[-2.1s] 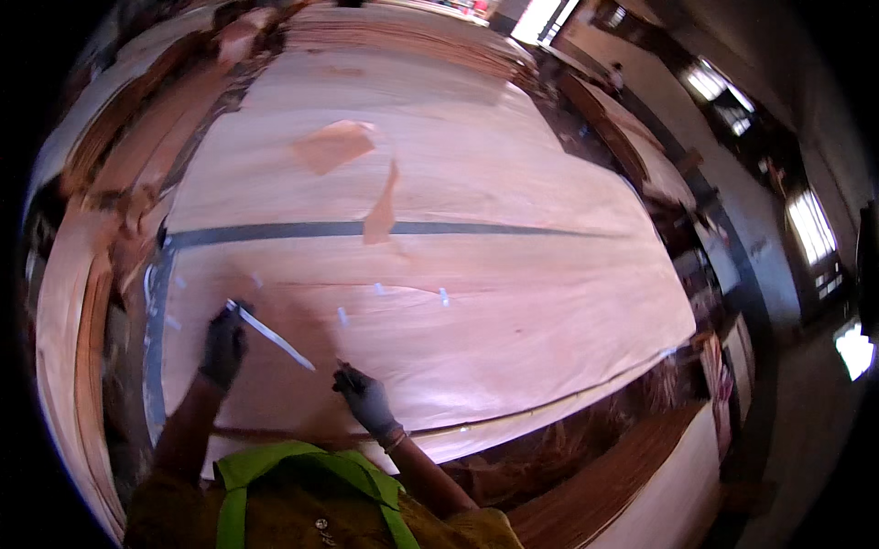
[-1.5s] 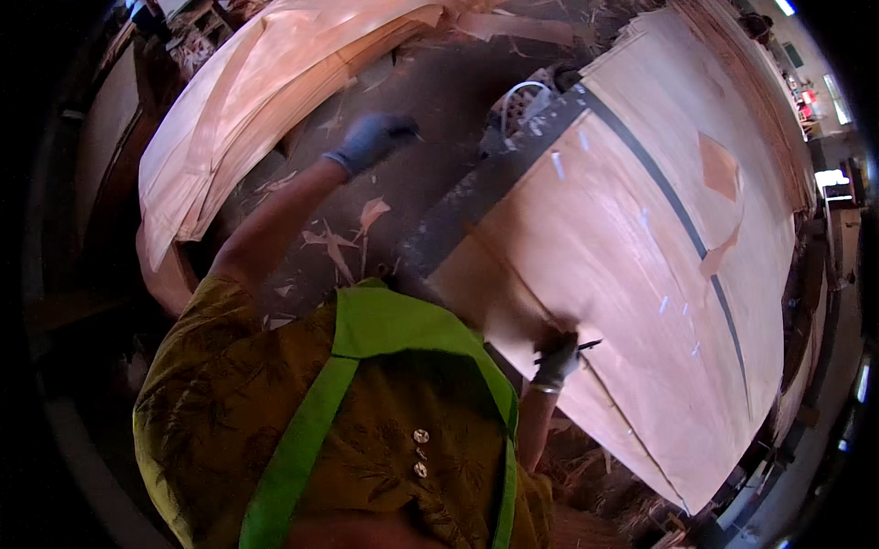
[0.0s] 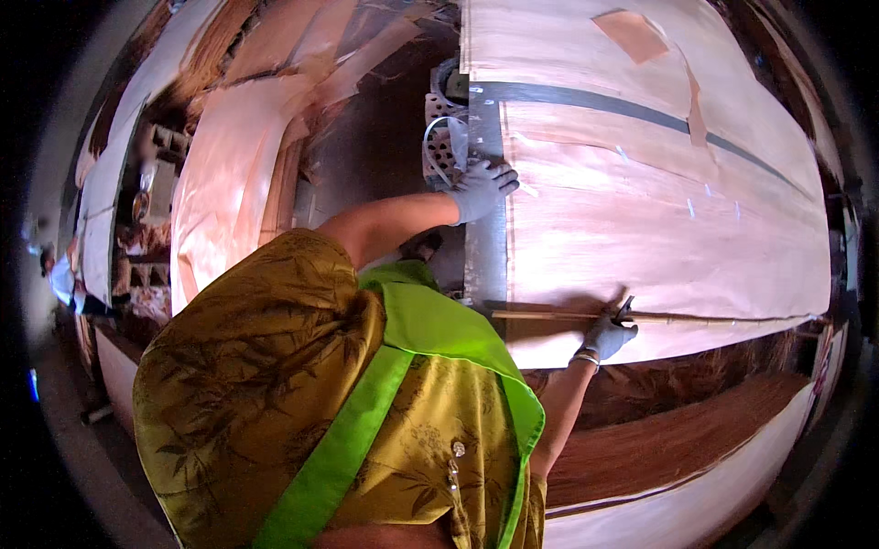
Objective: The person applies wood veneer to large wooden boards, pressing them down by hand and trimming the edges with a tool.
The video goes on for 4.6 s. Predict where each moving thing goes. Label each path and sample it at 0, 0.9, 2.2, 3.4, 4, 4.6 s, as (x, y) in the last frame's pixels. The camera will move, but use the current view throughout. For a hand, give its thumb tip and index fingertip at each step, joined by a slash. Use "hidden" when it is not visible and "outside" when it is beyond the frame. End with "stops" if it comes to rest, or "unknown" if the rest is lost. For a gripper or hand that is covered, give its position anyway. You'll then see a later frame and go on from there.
large pinkish veneer sheet: (659, 233) (652, 255) (686, 280) (649, 320) (648, 310) (660, 316)
long bamboo stick: (659, 317) (657, 331) (676, 285) (493, 294) (497, 290) (493, 283)
small dark knife: (625, 307) (590, 343) hidden hidden hidden hidden
long torn veneer strip: hidden hidden (679, 172) (665, 270) (422, 128) (370, 52)
left hand: (492, 194)/(516, 179) (522, 124)/(513, 110) (663, 257)/(662, 232) (623, 239)/(630, 232) (341, 156)/(351, 151) (466, 295)/(474, 295)
right hand: (615, 303)/(636, 325) (578, 327)/(575, 328) (495, 302)/(498, 305) (474, 298)/(483, 290) (477, 286)/(475, 286) (507, 333)/(511, 322)

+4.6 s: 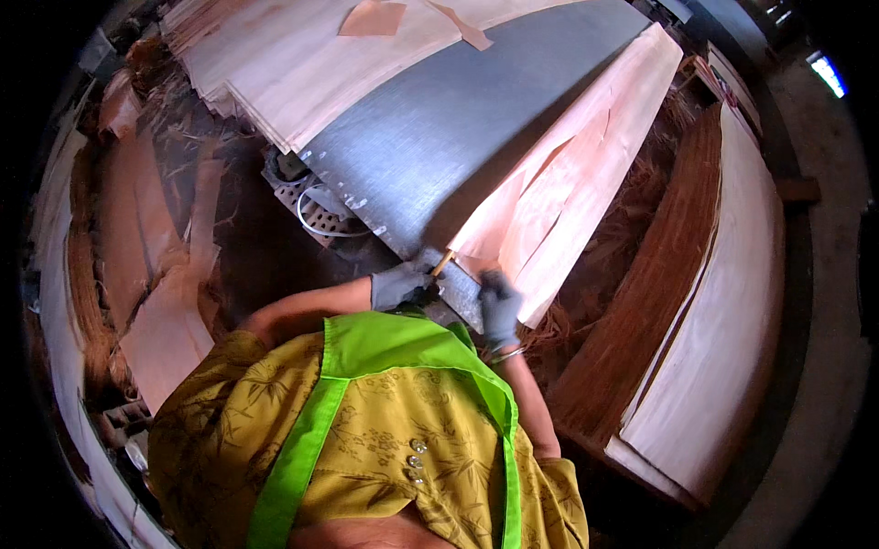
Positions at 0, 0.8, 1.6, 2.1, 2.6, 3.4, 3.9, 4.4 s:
large pinkish veneer sheet: (570, 178) (573, 177) (618, 192) (663, 292) (738, 391) (751, 432) (735, 418) (727, 408)
long bamboo stick: (444, 262) (440, 276) (537, 338) (623, 467) (668, 542) (707, 530) hidden hidden
small dark knife: hidden (542, 235) (655, 349) (712, 423) (743, 496) (753, 490) (744, 469) (725, 472)
left hand: (436, 286)/(441, 283) (435, 298)/(432, 298) (499, 341)/(503, 334) (466, 377)/(459, 368) (554, 359)/(553, 362) (653, 386)/(650, 369) (645, 416)/(639, 401) (615, 407)/(610, 395)
right hand: (487, 281)/(481, 273) (533, 242)/(538, 250) (599, 290)/(599, 298) (695, 419)/(689, 416) (734, 489)/(728, 490) (745, 489)/(743, 487) (739, 467)/(742, 467) (720, 474)/(725, 471)

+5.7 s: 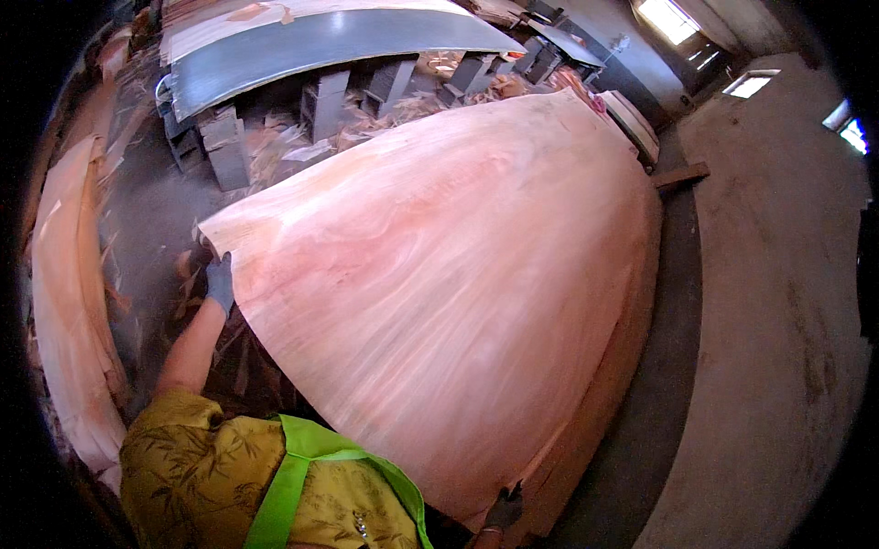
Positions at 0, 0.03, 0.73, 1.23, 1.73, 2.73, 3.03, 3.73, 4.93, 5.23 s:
large pinkish veneer sheet: (446, 281) (450, 282) (458, 281) (445, 260) (413, 342) (471, 302) (470, 136) stops
long bamboo stick: hidden hidden hidden hidden hidden hidden (447, 526) (460, 544) (536, 257) (407, 207)
small dark knife: (516, 490) (517, 488) (546, 452) (525, 466) (506, 478) (472, 504) hidden hidden (456, 414) (376, 326)
left hand: (229, 252)/(227, 244) (229, 251)/(228, 244) (260, 238)/(255, 239) (260, 233)/(252, 238) (237, 227)/(231, 227) (349, 387)/(362, 359) unknown
right hand: (509, 483)/(515, 484) (507, 484)/(514, 485) (538, 455)/(543, 459) (481, 466)/(487, 468) (496, 480)/(505, 485) (464, 502)/(468, 505) (429, 533)/(431, 533) outside (437, 405)/(434, 417) (360, 317)/(359, 331)

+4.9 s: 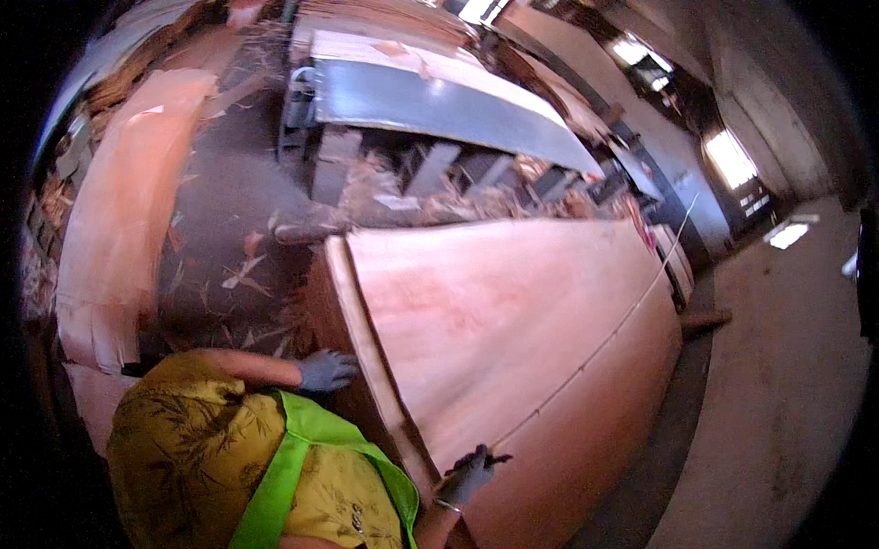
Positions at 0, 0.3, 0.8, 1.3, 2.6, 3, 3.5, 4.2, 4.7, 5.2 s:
long bamboo stick: (591, 360) (517, 299) (441, 170) (371, 55) (327, 37) (339, 28) (384, 21) (304, 59) (310, 61) (304, 56)
small dark knife: (497, 458) (462, 376) (401, 232) (348, 88) (330, 66) (334, 55) (352, 13) (339, 33) (339, 52) (338, 37)
large pale split veneer sheet: (426, 63) (426, 63) (426, 63) (426, 63) (352, 44) (357, 40) (363, 20) (370, 33) (366, 47) (358, 48)
left hand: (344, 384)/(351, 371) (245, 340)/(246, 340) (223, 207)/(225, 208) (220, 142)/(221, 145) (257, 47)/(261, 45) (269, 38)/(272, 39) (318, 42)/(322, 42) (302, 58)/(301, 60) (307, 58)/(308, 64) (295, 61)/(292, 67)
right hand: (484, 449)/(478, 457) (449, 365)/(445, 376) (386, 231)/(384, 241) (339, 86)/(335, 90) (323, 65)/(322, 68) (328, 56)/(328, 58) (347, 14)/(349, 15) (337, 33)/(338, 35) (337, 51)/(336, 57) (333, 39)/(335, 44)

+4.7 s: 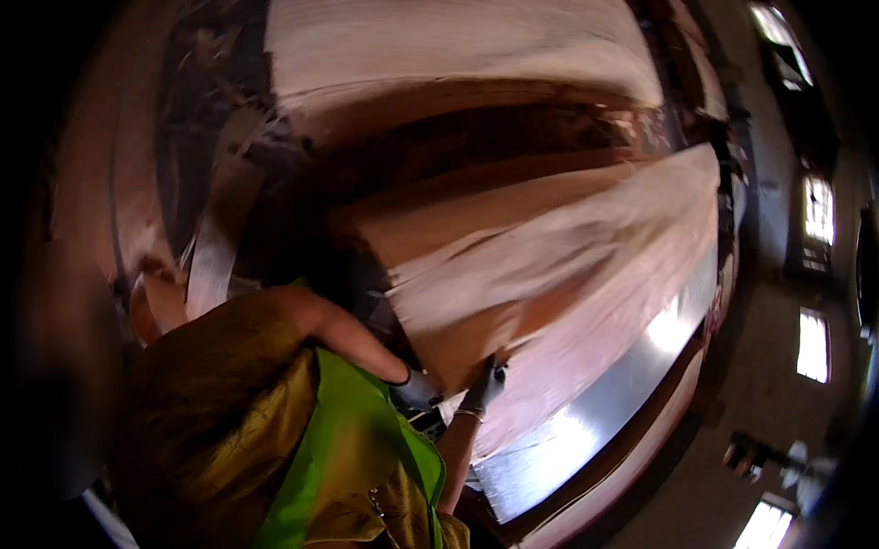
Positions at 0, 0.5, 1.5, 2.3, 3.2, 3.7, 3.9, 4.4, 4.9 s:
long bamboo stick: (437, 401) (428, 419) (409, 456) hidden hidden hidden hidden hidden hidden
small dark knife: (500, 365) (514, 407) hidden (534, 416) (540, 460) (543, 495) (539, 514) (557, 523) (554, 502)
large pale split veneer sheet: (549, 268) (534, 280) (502, 246) (571, 265) (602, 280) (612, 319) (600, 359) (577, 379) (562, 351)
left hand: (430, 407)/(432, 396) (354, 293)/(354, 301) (360, 159)/(361, 145) (753, 227)/(781, 180) unknown
right hand: (493, 355)/(489, 362) (496, 395)/(500, 394) (467, 409)/(465, 409) (513, 406)/(510, 403) (529, 446)/(542, 446) (534, 483)/(546, 484) (534, 505)/(541, 500) (549, 519)/(547, 515) (547, 497)/(544, 496)

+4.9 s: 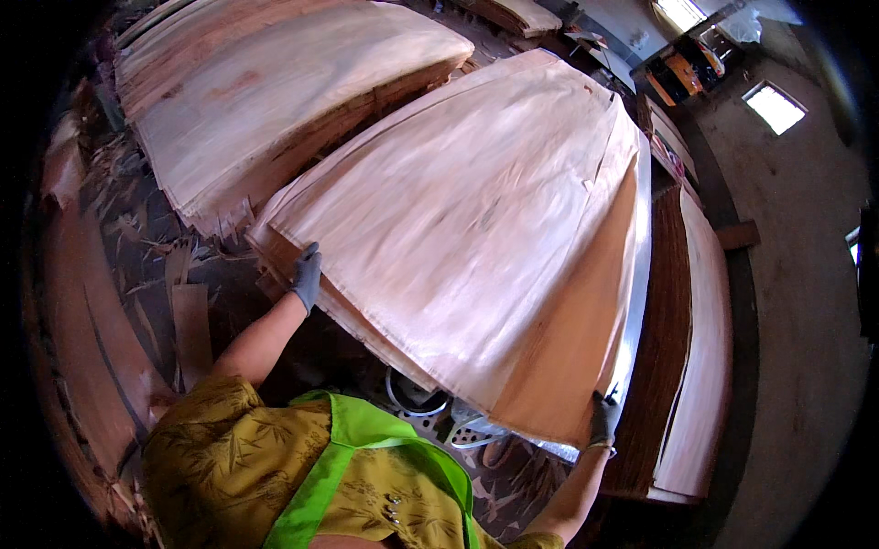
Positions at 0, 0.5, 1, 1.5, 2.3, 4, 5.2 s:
long bamboo stick: hidden (577, 451) (557, 454) (535, 456) (577, 454) (611, 386) (570, 361)
small dark knife: (611, 394) (614, 389) (564, 438) hidden hidden (570, 467) hidden
large pale split veneer sheet: (474, 240) (522, 256) (506, 277) (500, 275) (540, 275) (533, 305) (508, 326)
left hand: (317, 254)/(317, 243) (359, 264)/(346, 246) (419, 321)/(424, 313) (433, 334)/(437, 324) (432, 320)/(427, 309) (486, 368)/(491, 355) (442, 421)/(439, 413)
right hand: (596, 393)/(594, 396) (606, 388)/(601, 397) (559, 448)/(569, 446) (507, 504)/(506, 503) (564, 463)/(562, 463) (556, 465)/(552, 462) (503, 448)/(503, 442)

